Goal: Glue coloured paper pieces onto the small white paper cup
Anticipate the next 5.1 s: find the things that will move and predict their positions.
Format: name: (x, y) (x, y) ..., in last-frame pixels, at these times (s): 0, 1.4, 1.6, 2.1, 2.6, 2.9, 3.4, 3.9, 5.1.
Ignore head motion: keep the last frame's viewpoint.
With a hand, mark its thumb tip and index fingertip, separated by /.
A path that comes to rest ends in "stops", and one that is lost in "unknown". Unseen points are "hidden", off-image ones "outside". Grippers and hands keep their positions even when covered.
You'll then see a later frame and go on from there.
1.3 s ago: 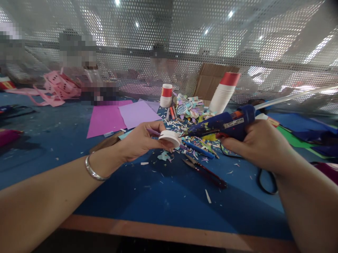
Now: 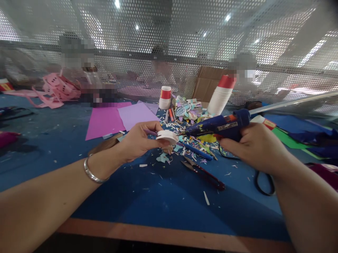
small white paper cup: (167, 138) (164, 130) (163, 131) (159, 127) (160, 130) (161, 130) (165, 137) (171, 152) (170, 151)
blue hot glue gun: (224, 126) (229, 119) (229, 120) (228, 123) (226, 128) stops
left hand: (174, 144)/(163, 140) (163, 133)/(163, 129) (163, 135)/(165, 132) (161, 131)/(161, 129) (161, 134)/(160, 133) (161, 134)/(162, 133) (164, 141)/(164, 138) (170, 154)/(170, 153) (169, 154)/(169, 149)
right hand: (220, 139)/(241, 150) (223, 124)/(229, 131) (226, 125)/(235, 134) (217, 125)/(217, 126) (177, 148)/(179, 149) (179, 147)/(178, 148) (179, 142)/(187, 145) (183, 144)/(191, 144) (180, 151)/(178, 152)

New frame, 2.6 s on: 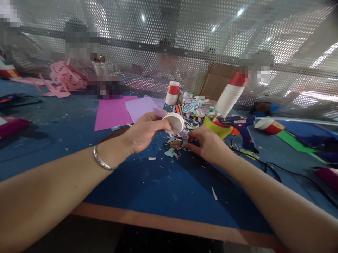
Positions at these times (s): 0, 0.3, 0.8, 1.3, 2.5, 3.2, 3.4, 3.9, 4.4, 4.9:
small white paper cup: (173, 123) (174, 123) (177, 130) (182, 145) (181, 145) (184, 139) (184, 139) (187, 140) stops
small light blue paper piece: hidden hidden (189, 135) (193, 136) (192, 134) (186, 128) (186, 128) (188, 131) (189, 130) (189, 128)
small light blue paper piece: hidden hidden hidden (200, 145) hidden (204, 141) (205, 139) (196, 131) stops
left hand: (174, 127)/(173, 126) (174, 127)/(175, 126) (176, 134)/(176, 131) (181, 147)/(181, 146) (180, 148)/(180, 143) (187, 146)/(179, 138) (187, 146)/(180, 138) (191, 148)/(179, 141) stops
right hand: (185, 143)/(186, 144) (187, 142)/(186, 143) (190, 137)/(196, 140) (198, 138)/(204, 139) (193, 144)/(191, 146) (199, 134)/(201, 132) (201, 132)/(204, 129) (200, 131)/(201, 130) (199, 130)/(199, 129) (197, 135)/(196, 128)

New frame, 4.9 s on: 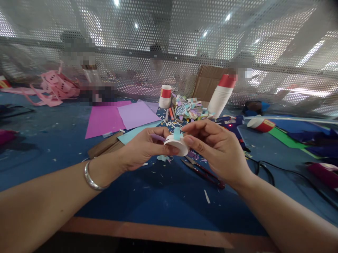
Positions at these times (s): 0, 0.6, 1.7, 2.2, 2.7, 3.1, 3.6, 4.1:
small white paper cup: (176, 145) (174, 148) (167, 130) (171, 133) (170, 127) (170, 118) (173, 122) (173, 122)
small light blue paper piece: (176, 133) hidden (164, 117) (166, 121) (165, 118) (165, 115) stops
small light blue paper piece: (181, 135) (181, 138) (176, 119) (178, 122) (180, 116) (183, 111) (184, 116) (183, 116)
left hand: (181, 152)/(168, 146) (179, 155)/(170, 153) (174, 134)/(170, 129) (169, 135)/(167, 135) (170, 135)/(169, 134) (172, 125)/(170, 129) (175, 128)/(171, 136) (173, 129)/(172, 135)
right hand: (183, 140)/(183, 133) (177, 144)/(176, 133) (183, 137)/(183, 135) (185, 135)/(189, 138) (190, 127)/(189, 132) (170, 142)/(170, 145) (168, 143)/(172, 149) (170, 143)/(175, 150)

